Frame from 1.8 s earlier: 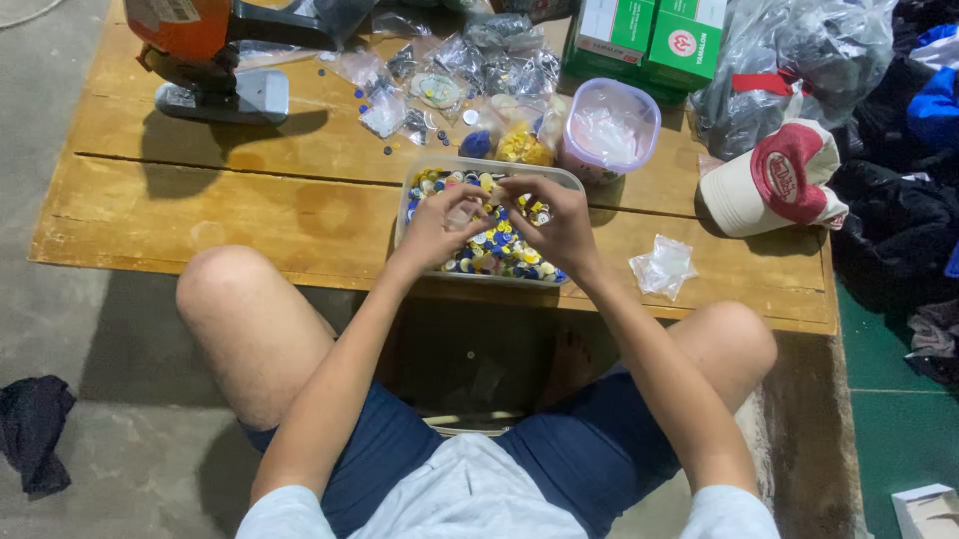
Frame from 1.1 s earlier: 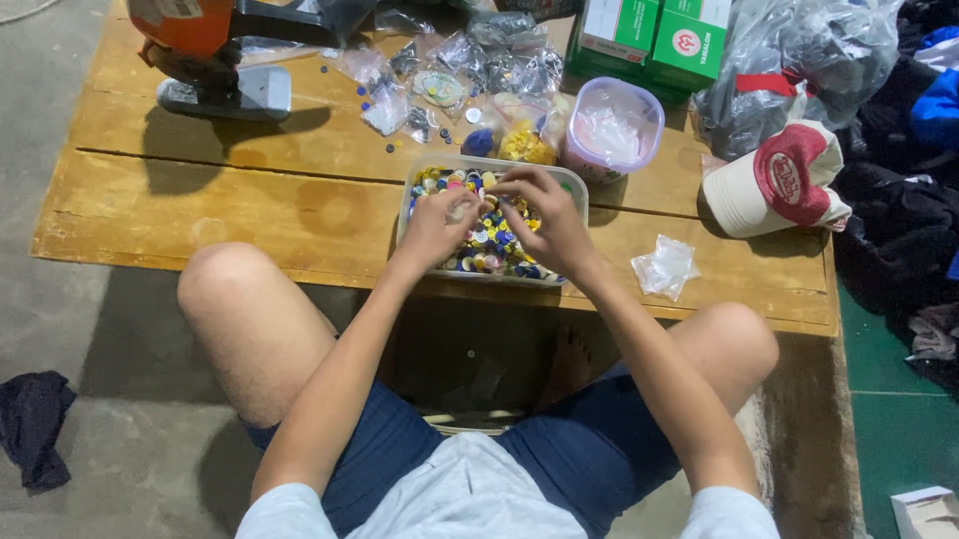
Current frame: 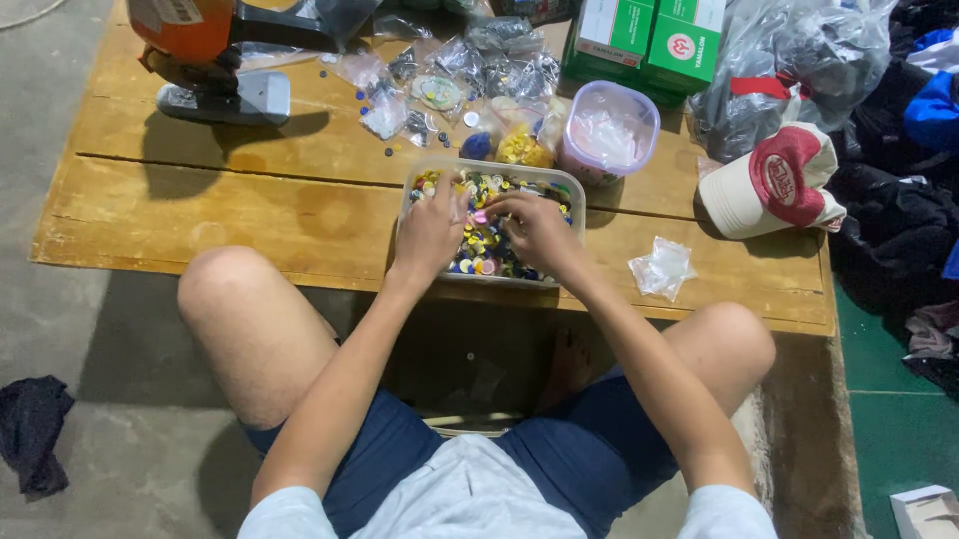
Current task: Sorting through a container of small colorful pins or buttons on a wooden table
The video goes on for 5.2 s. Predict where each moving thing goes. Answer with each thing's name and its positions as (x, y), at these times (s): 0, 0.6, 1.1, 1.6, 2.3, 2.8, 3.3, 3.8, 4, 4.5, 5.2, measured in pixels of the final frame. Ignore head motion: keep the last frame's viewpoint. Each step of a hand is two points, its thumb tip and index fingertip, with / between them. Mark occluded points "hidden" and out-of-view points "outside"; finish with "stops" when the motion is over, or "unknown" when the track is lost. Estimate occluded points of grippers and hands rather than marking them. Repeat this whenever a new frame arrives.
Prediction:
small clear zip bag of cream buttons: (457, 205) (458, 206) (459, 207) (484, 221) (464, 218) (461, 216) (457, 212) (467, 217) stops
left hand: (464, 190)/(462, 182) (459, 210)/(454, 208) (468, 194)/(470, 190) (493, 221)/(490, 214) (487, 223)/(491, 208) (491, 222)/(493, 206) (489, 219)/(489, 201) (497, 230)/(493, 202) (497, 236)/(492, 206) (493, 237)/(494, 197) (497, 225)/(493, 200)
right hand: (503, 218)/(483, 211) (533, 238)/(536, 231) (517, 221)/(497, 215) (494, 220)/(497, 205) (508, 212)/(504, 196) (496, 215)/(501, 204) (494, 213)/(494, 198) (491, 206)/(492, 197) (488, 213)/(484, 205) (494, 211)/(481, 204) (523, 179)/(529, 183)

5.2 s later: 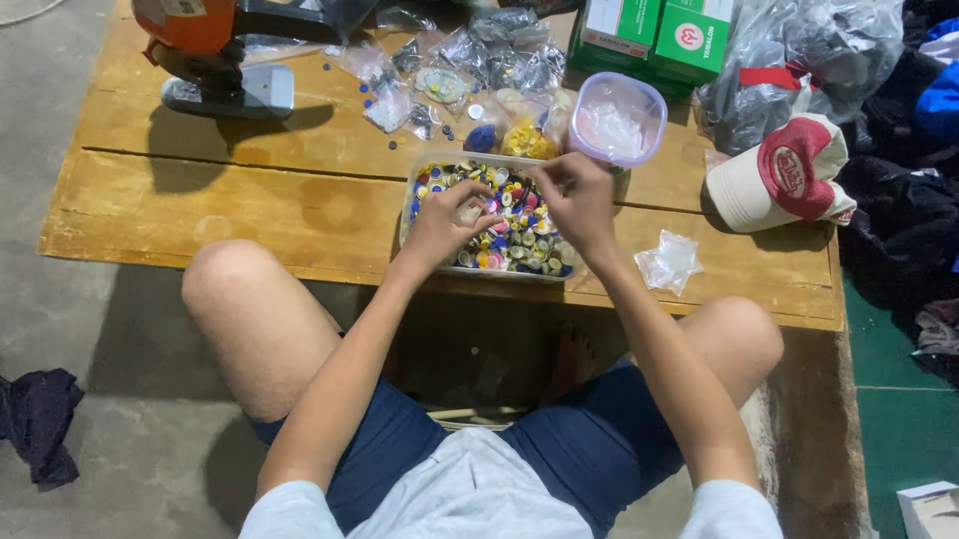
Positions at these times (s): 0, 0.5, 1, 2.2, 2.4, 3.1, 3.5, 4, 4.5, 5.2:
small clear zip bag of cream buttons: (469, 213) (459, 201) (485, 230) (476, 218) (478, 221) (474, 216) (457, 190) (451, 184) (482, 185) (500, 201)
left hand: (501, 219)/(496, 193) (493, 191)/(476, 190) (500, 237)/(504, 217) (495, 241)/(505, 179) (485, 244)/(503, 180) (502, 239)/(504, 182) (485, 189)/(478, 196) (463, 182)/(459, 158) (500, 203)/(482, 160) (504, 222)/(504, 188)
right hand: (527, 172)/(533, 177) (517, 246)/(520, 232) (521, 253)/(512, 245) (490, 213)/(487, 205) (489, 210)/(489, 207) (484, 223)/(478, 217) (522, 244)/(521, 235) (513, 238)/(511, 222) (501, 232)/(502, 226) (516, 190)/(514, 182)

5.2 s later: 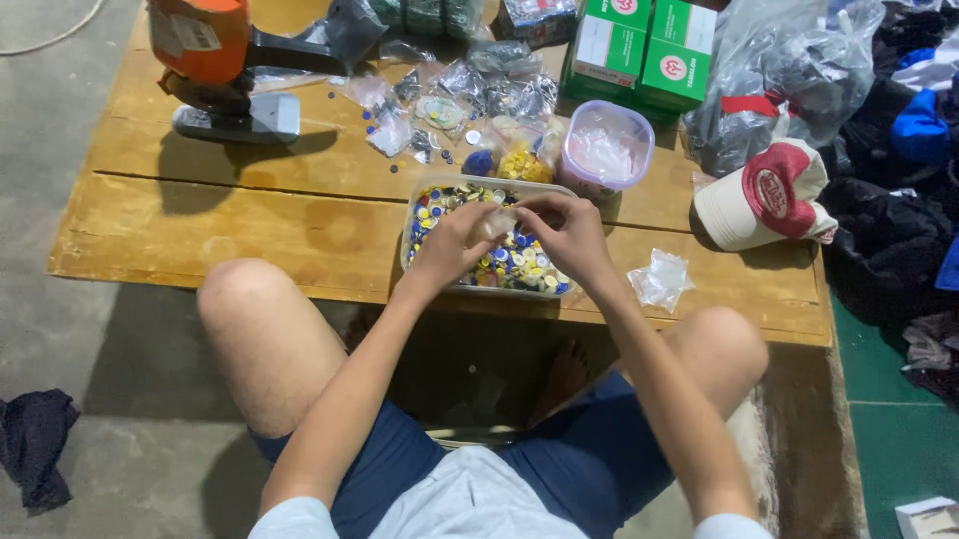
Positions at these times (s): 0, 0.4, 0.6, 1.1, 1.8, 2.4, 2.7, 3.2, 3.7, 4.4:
small clear zip bag of cream buttons: (498, 222) (491, 228) (471, 205) (459, 205) (467, 212) (465, 209) (465, 203) (492, 167) (491, 174) (471, 198)
left hand: (502, 242)/(502, 210) (501, 246)/(504, 211) (493, 209)/(488, 190) (474, 198)/(472, 200) (482, 215)/(478, 207) (480, 209)/(469, 199) (469, 210)/(464, 191) (510, 187)/(497, 164) (500, 193)/(498, 170) (475, 156)/(485, 165)
right hand: (513, 212)/(511, 204) (512, 221)/(509, 212) (520, 232)/(517, 223) (506, 252)/(504, 243) (505, 249)/(511, 246) (504, 244)/(511, 239) (509, 237)/(513, 235) (495, 261)/(495, 251) (508, 262)/(511, 256) (509, 237)/(509, 225)

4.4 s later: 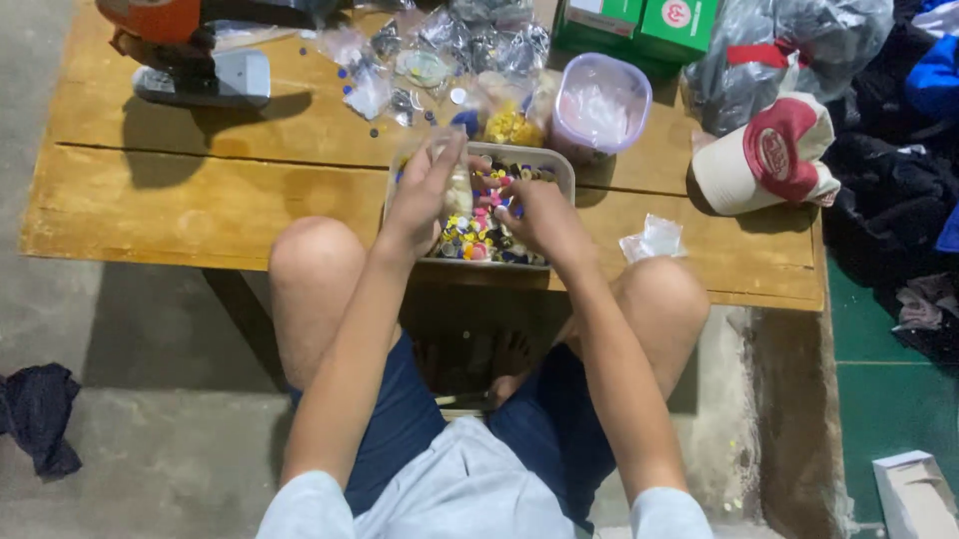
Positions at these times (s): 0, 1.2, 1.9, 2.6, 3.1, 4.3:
left hand: (457, 136)/(470, 143) (450, 162)/(455, 158) (476, 178)/(477, 162) (443, 152)/(456, 167) (464, 169)/(461, 167) (466, 160)/(487, 158)
right hand: (499, 216)/(499, 203) (489, 226)/(491, 221) (488, 188)/(491, 184) (497, 196)/(512, 198) (501, 178)/(496, 173) (490, 168)/(489, 158)

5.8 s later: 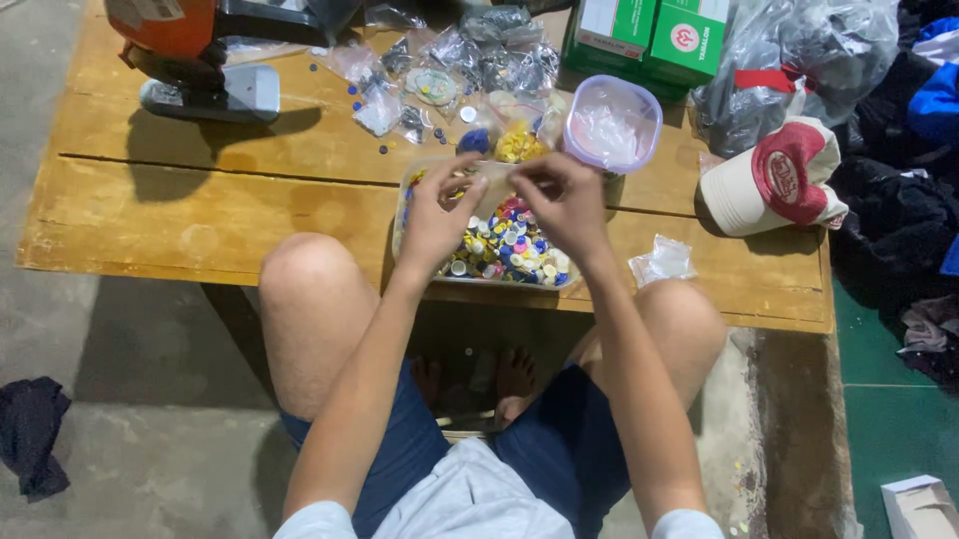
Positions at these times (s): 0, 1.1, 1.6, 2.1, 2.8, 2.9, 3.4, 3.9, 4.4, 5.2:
small clear zip bag of cream buttons: (493, 183) (540, 147) stops
small clear zip bag, nearly empty: hidden (612, 133) (482, 199) (484, 211) (496, 194) (501, 188) (495, 212) (472, 201) (474, 211) (473, 203)
left hand: (484, 185)/(478, 156) (493, 213)/(478, 198) (481, 174)/(481, 167) (498, 199)/(499, 190) (488, 195)/(489, 183) (482, 185)/(476, 176) (500, 199)/(512, 202) (494, 231)/(481, 180) (495, 237)/(484, 190) (499, 224)/(488, 184)
right hand: (505, 182)/(509, 172) (600, 117)/(601, 119) (498, 188)/(493, 184) (495, 196)/(499, 184) (526, 186)/(520, 179) (538, 174)/(529, 168) (505, 192)/(499, 186) (508, 215)/(507, 206) (505, 198)/(506, 182) (536, 211)/(521, 207)

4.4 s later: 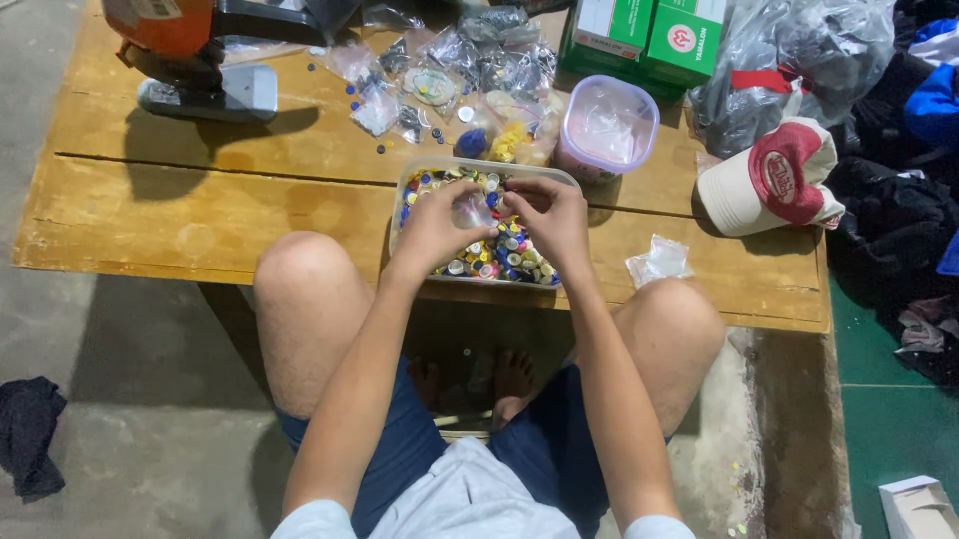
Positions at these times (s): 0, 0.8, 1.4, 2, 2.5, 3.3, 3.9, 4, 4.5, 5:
left hand: (492, 236)/(482, 190) (497, 224)/(485, 184) (496, 236)/(487, 193) (502, 231)/(491, 188) (508, 233)/(495, 186) (507, 206)/(487, 181) (509, 214)/(489, 186) (508, 214)/(488, 186) stops
right hand: (503, 198)/(504, 182) (534, 211)/(519, 207) (518, 205)/(517, 199) (527, 193)/(528, 185) (521, 183)/(516, 158) (525, 236)/(524, 223) (525, 218)/(528, 206) (528, 218)/(528, 207) (527, 237)/(522, 229) (518, 209)/(513, 200)

